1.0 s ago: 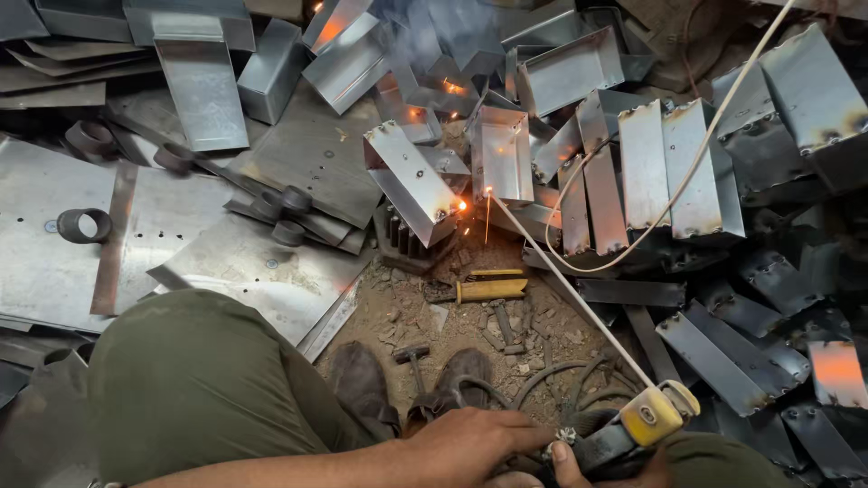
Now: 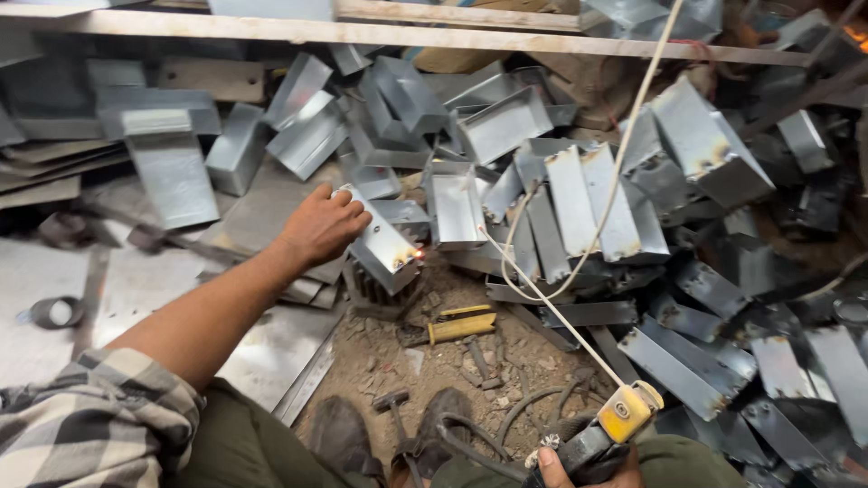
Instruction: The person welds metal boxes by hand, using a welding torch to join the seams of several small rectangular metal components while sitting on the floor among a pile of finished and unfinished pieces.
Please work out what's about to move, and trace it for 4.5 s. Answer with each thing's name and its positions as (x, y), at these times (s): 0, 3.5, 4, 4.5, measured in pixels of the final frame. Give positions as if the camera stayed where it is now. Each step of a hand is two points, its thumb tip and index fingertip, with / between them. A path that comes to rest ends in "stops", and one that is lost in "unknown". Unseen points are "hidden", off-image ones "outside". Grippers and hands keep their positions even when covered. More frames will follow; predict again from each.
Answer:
small rectangular steel box: (381, 244) (422, 208) stops
small rectangular steel box: hidden outside outside (84, 260)
left hand: (349, 228)/(353, 224) outside outside (115, 228)/(140, 224)

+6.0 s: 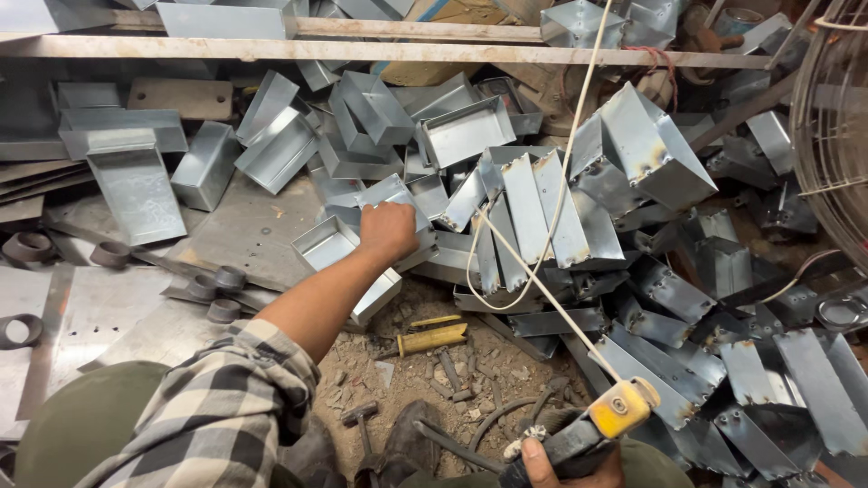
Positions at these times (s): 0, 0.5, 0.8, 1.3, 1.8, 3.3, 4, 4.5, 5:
yellow and black electrode holder with rod: (604, 423) (600, 439) (618, 463) (602, 444) (579, 437) (585, 429) (583, 431) (572, 444) (574, 438)
small rectangular steel box: (399, 214) (408, 235) (407, 217) (400, 209) stops
small rectangular steel box: (345, 268) (345, 268) (345, 268) (345, 268) (345, 268) (353, 268) (392, 257) (366, 177) (327, 264)
left hand: (403, 237)/(405, 229) (411, 227)/(414, 225) (408, 210)/(406, 203) (82, 327)/(111, 311) (246, 274)/(262, 266) (342, 292)/(344, 288) (408, 277)/(412, 271) (369, 213)/(367, 206) (335, 284)/(329, 272)
right hand: (534, 442)/(568, 416) (533, 458)/(563, 430) (536, 466)/(580, 435) (529, 456)/(567, 430) (514, 454)/(556, 425) (522, 448)/(560, 429) (518, 456)/(558, 429) (510, 465)/(547, 437) (509, 461)/(548, 432)

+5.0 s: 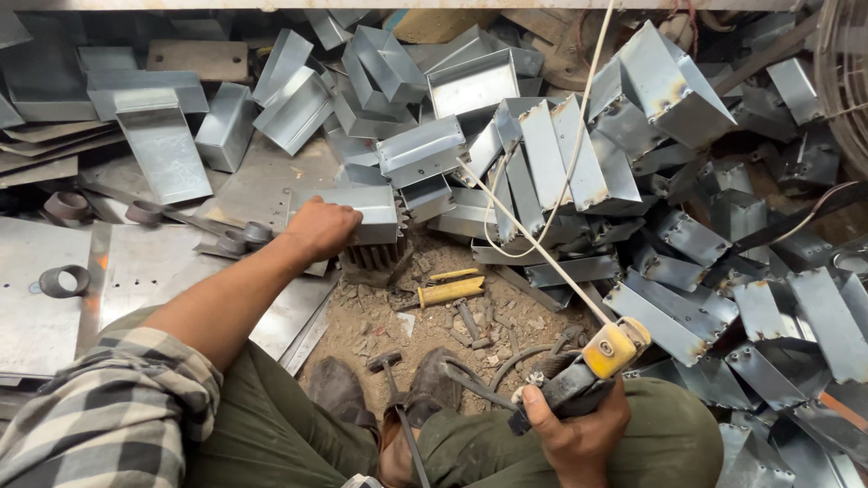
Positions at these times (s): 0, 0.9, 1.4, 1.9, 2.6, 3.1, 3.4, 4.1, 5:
yellow and black electrode holder with rod: (594, 366) (576, 357) (567, 354) (542, 349) (555, 339) (562, 340) (572, 331) (561, 345) (564, 350)
small rectangular steel box: (346, 216) (361, 200) stops
left hand: (355, 235)/(348, 224) (353, 218)/(374, 176) (348, 222)/(367, 171) (352, 226)/(335, 221) (360, 258)/(363, 248) (374, 273)/(364, 263) (442, 355)/(448, 305) (506, 413)/(502, 384) (504, 418)/(503, 387)
right hand: (532, 388)/(569, 362) (521, 386)/(554, 355) (515, 385)/(548, 354) (502, 375)/(529, 348) (510, 378)/(535, 351) (510, 376)/(539, 357) (518, 363)/(549, 341) (513, 375)/(542, 349) (520, 387)/(549, 354)

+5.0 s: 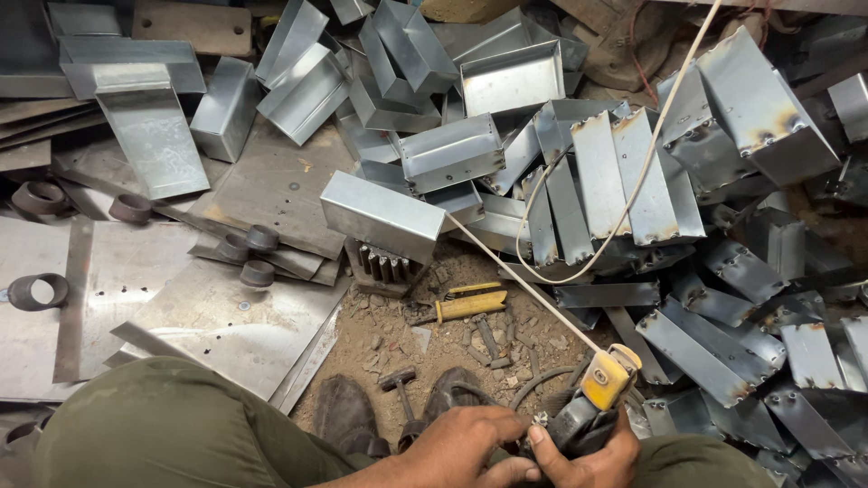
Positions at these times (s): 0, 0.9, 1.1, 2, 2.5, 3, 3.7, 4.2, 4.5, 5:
yellow and black electrode holder with rod: (594, 396) (608, 396) (596, 393) (595, 396) (589, 393) (595, 398) (603, 412) (593, 408) stops
left hand: (530, 479)/(528, 438) (420, 379)/(415, 339) (373, 263)/(367, 228) (354, 223)/(352, 223) (344, 232)/(358, 219) (346, 227)/(341, 225) (321, 280)/(322, 246) (315, 257)/(314, 213) stops

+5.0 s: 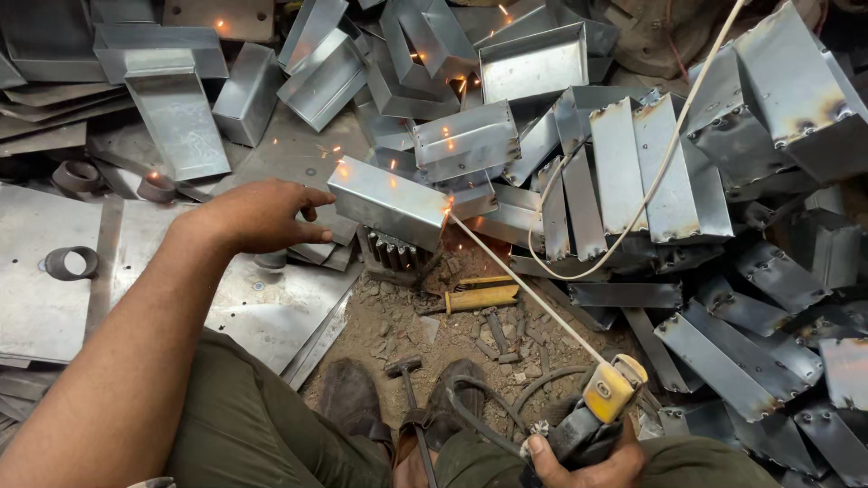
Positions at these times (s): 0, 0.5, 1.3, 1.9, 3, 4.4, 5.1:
yellow and black electrode holder with rod: (599, 408) (620, 418) (597, 424) (595, 424) (572, 396) (592, 404) (592, 395)
small rectangular steel box: (388, 202) (388, 202) (388, 202) (388, 202) (391, 213) (403, 219) (397, 201)
left hand: (329, 239)/(333, 196) (316, 231)/(322, 190) (320, 225)/(320, 183) (316, 225)/(319, 184) (351, 219)/(364, 175) (387, 194)/(402, 162) (379, 176)/(386, 183)
right hand: (543, 436)/(579, 399) (559, 435)/(603, 399) (539, 453)/(581, 413) (540, 450)/(571, 422) (523, 422)/(555, 386) (538, 431)/(572, 403) (530, 421)/(568, 397)

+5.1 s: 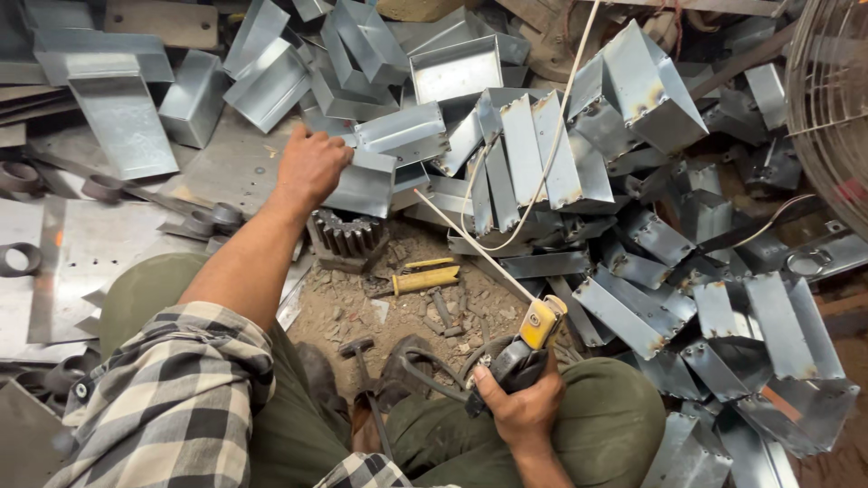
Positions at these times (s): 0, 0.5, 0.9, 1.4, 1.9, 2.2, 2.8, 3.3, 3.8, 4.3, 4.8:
left hand: (332, 160)/(339, 168) (334, 195)/(342, 187) (340, 187)/(328, 177) (337, 184)/(313, 169) (338, 182)/(308, 167) (338, 182)/(304, 173) (334, 182)/(304, 170) (331, 183)/(299, 173) (328, 181)/(301, 167) (335, 185)/(303, 169) (336, 185)/(305, 173)

